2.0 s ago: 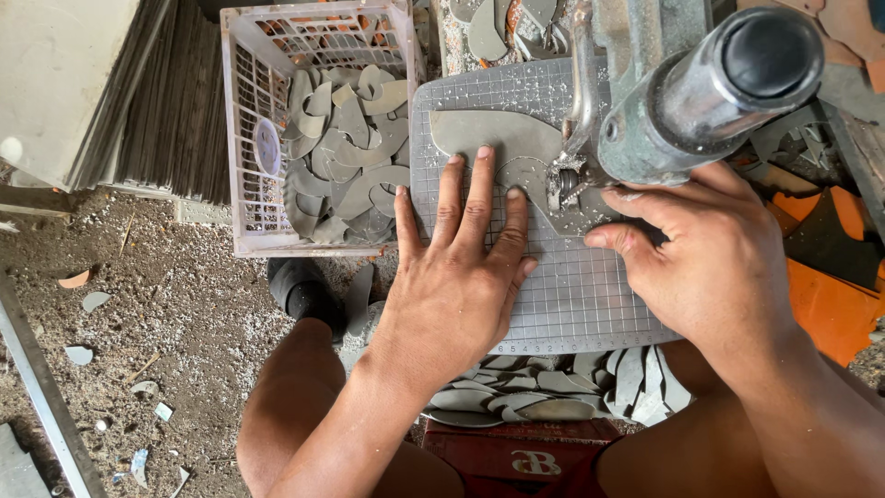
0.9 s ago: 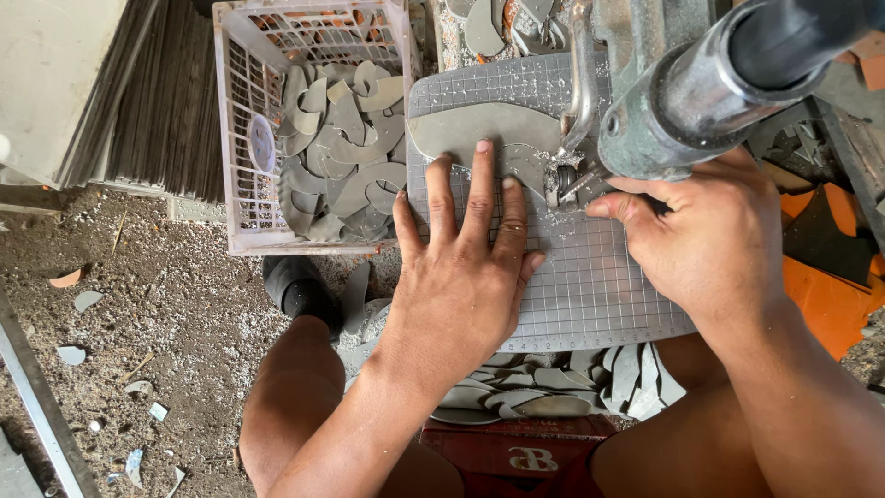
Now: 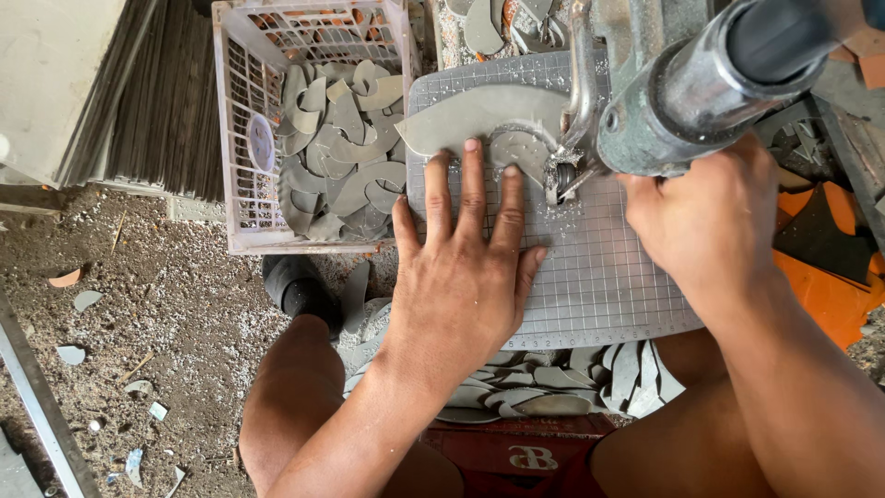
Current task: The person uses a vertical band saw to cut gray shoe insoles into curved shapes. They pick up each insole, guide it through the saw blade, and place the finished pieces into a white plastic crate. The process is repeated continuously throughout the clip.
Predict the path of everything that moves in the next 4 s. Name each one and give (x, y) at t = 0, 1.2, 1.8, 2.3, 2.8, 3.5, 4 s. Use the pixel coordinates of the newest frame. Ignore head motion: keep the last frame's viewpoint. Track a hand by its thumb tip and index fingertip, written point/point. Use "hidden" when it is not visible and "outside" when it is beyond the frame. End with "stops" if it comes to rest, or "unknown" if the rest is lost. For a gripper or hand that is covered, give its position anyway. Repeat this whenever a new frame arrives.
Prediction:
gray curved insole piece: (498, 105) hidden hidden (341, 70) stops
gray curved insole piece: hidden hidden (475, 301) (475, 368) (651, 241) (607, 222) (597, 217)
left hand: (539, 245)/(505, 174) (300, 204)/(261, 186) (338, 241)/(300, 216) (342, 252)/(300, 225) (537, 340)/(527, 289) (563, 290)/(552, 256) (561, 281)/(550, 248)
right hand: (618, 158)/(618, 154) (485, 319)/(490, 308) (485, 322)/(503, 288) (501, 374)/(488, 358) (683, 331)/(675, 286) (664, 237)/(659, 185) (668, 218)/(666, 195)

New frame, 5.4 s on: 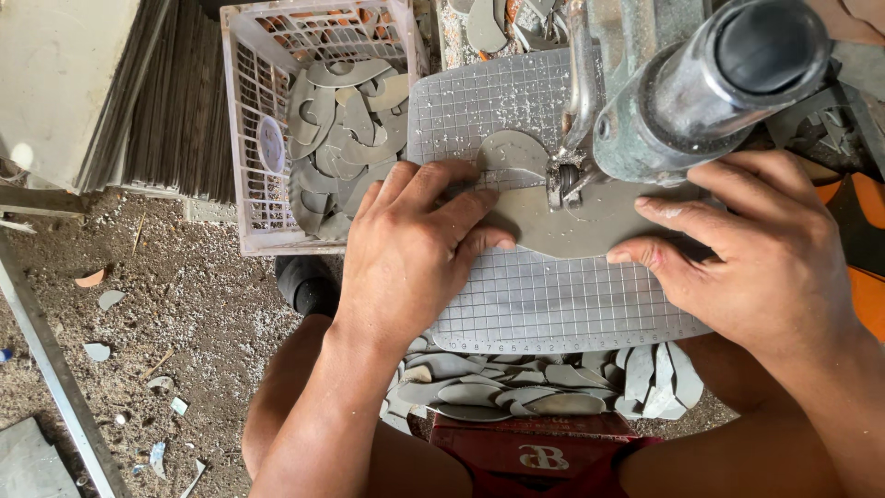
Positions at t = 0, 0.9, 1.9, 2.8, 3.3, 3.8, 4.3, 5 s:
left hand: (510, 244)/(490, 202) (497, 194)/(468, 136) (552, 256)/(504, 188) (536, 214)/(511, 141) (532, 195)/(520, 120) (533, 170)/(524, 96) (611, 304)/(517, 236) (590, 269)/(524, 225)
right hand: (624, 257)/(652, 200) (583, 273)/(654, 239) (685, 256)/(658, 253) (618, 293)/(638, 264) (594, 294)/(622, 252) (594, 272)/(617, 220) (636, 118)/(640, 99) (610, 206)/(628, 166)

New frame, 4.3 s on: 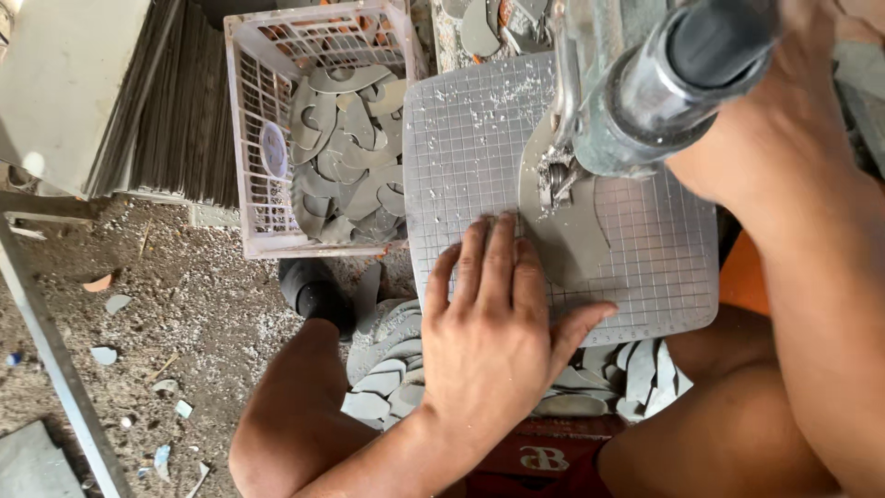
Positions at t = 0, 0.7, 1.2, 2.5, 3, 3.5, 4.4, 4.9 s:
gray curved insole piece: (564, 214) (563, 213) (560, 207) (544, 166) (545, 161) (544, 153) (528, 80) (329, 80)
left hand: (605, 303)/(515, 238) (585, 270)/(522, 228) (566, 261)/(519, 210) (546, 228)/(520, 165) (546, 214)/(522, 161) (546, 207)/(521, 148) (489, 141)/(517, 110) (335, 95)/(295, 88)
right hand: (629, 126)/(633, 108) (605, 211)/(622, 173) (598, 208)/(641, 171) (600, 191)/(666, 190) (601, 186)/(666, 179) (620, 179)/(661, 171) (622, 166)/(635, 155) (738, 123)/(735, 114)

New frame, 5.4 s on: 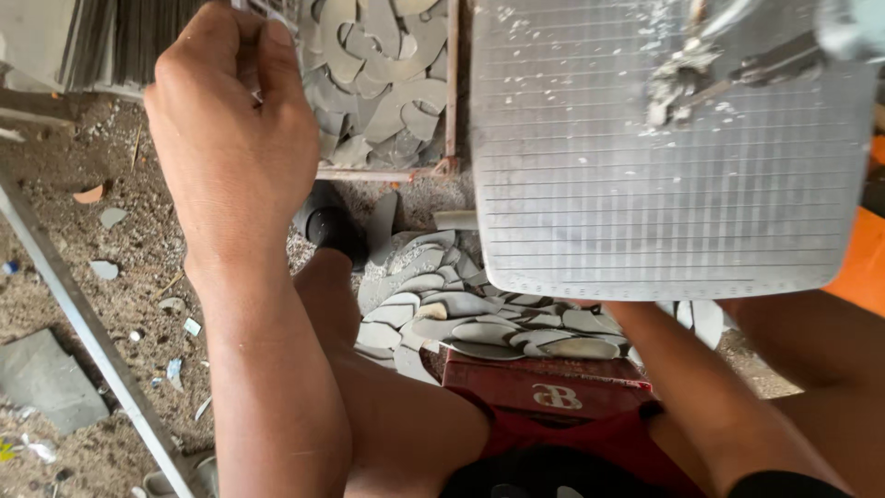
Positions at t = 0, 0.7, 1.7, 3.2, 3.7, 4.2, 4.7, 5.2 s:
gray curved insole piece: hidden (531, 291) (619, 172) (642, 142) (656, 138) (666, 136) (661, 135) (647, 145)
left hand: (273, 32)/(283, 66) (303, 57)/(290, 71) (574, 214)/(569, 132) (606, 186)/(577, 113) (628, 185)/(594, 118) (661, 177)/(630, 126) (645, 196)/(621, 127) (584, 216)/(589, 169)
right hand: (561, 269)/(556, 256) (532, 281)/(512, 261) (708, 232)/(696, 199) (727, 162)/(752, 113) (730, 135)/(796, 61) (759, 61)/(786, 33) (755, 88)/(798, 43) (680, 216)/(708, 139)

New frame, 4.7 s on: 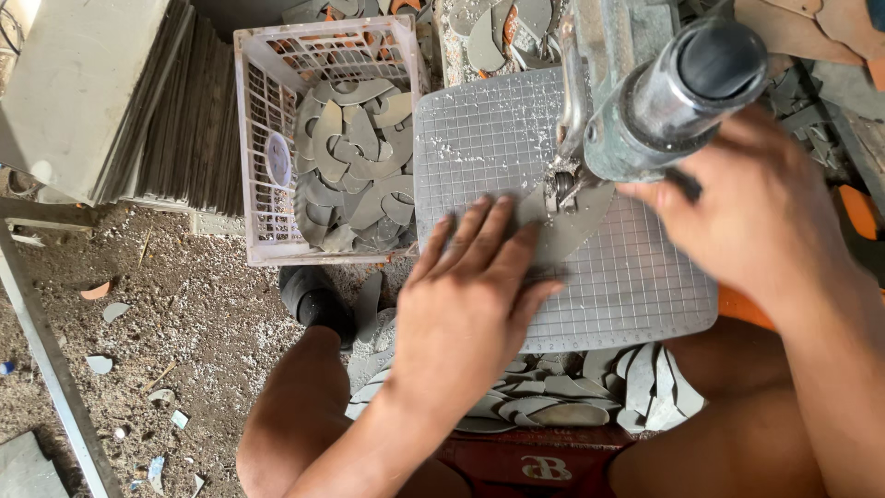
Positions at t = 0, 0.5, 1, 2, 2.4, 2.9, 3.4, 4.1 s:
gray curved insole piece: (564, 228) (554, 236) (556, 232) (553, 211) (553, 197) (544, 183) (542, 181) (532, 175)
left hand: (552, 279)/(527, 226) (507, 296)/(509, 259) (535, 305)/(520, 269) (582, 298)/(563, 272) (596, 295)/(578, 263) (609, 283)/(579, 244) (544, 318)/(525, 228) (554, 317)/(524, 227)
right hand: (633, 189)/(657, 156) (592, 291)/(607, 228) (599, 267)/(607, 214) (612, 236)/(607, 199) (609, 220)/(601, 190) (605, 205)/(604, 179) (560, 297)/(594, 268) (584, 274)/(599, 260)

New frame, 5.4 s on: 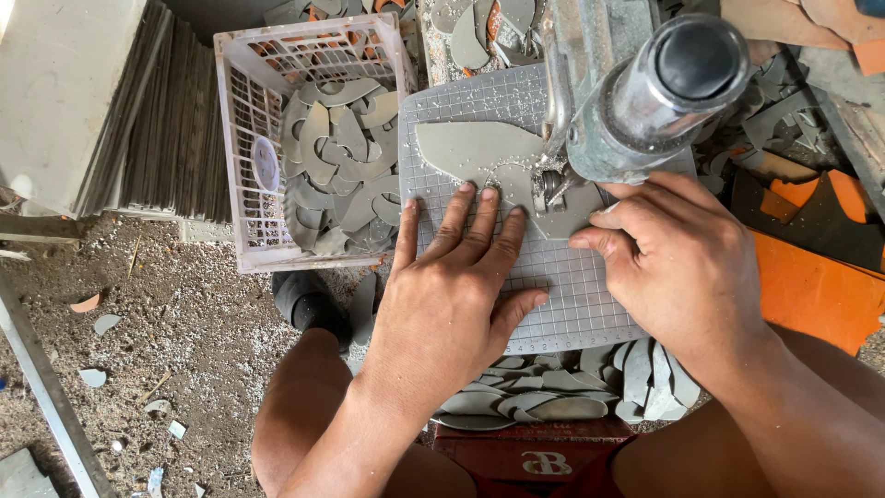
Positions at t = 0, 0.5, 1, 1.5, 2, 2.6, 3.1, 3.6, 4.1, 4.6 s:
gray curved insole piece: (506, 158) (498, 154) (492, 148) (489, 143) (487, 138) (488, 131) (472, 116) (308, 138) hidden hidden
small gray crescent offcut: hidden hidden hidden hidden (510, 167) (511, 161) (519, 159) (534, 133) hidden hidden
left hand: (543, 301)/(513, 216) (541, 297)/(511, 215) (542, 295)/(513, 213) (540, 292)/(514, 210) (541, 287)/(518, 204) (543, 280)/(517, 200) (539, 267)/(511, 183) (490, 216)/(512, 148) (383, 207)/(367, 144) (374, 262)/(362, 226)
right hand: (600, 232)/(597, 229) (599, 220)/(591, 223) (592, 207)/(593, 205) (596, 200)/(588, 197) (593, 193)/(590, 185) (596, 193)/(594, 183) (610, 148)/(626, 113) (600, 136)/(547, 86) (528, 247)/(500, 205) (510, 311)/(509, 287)

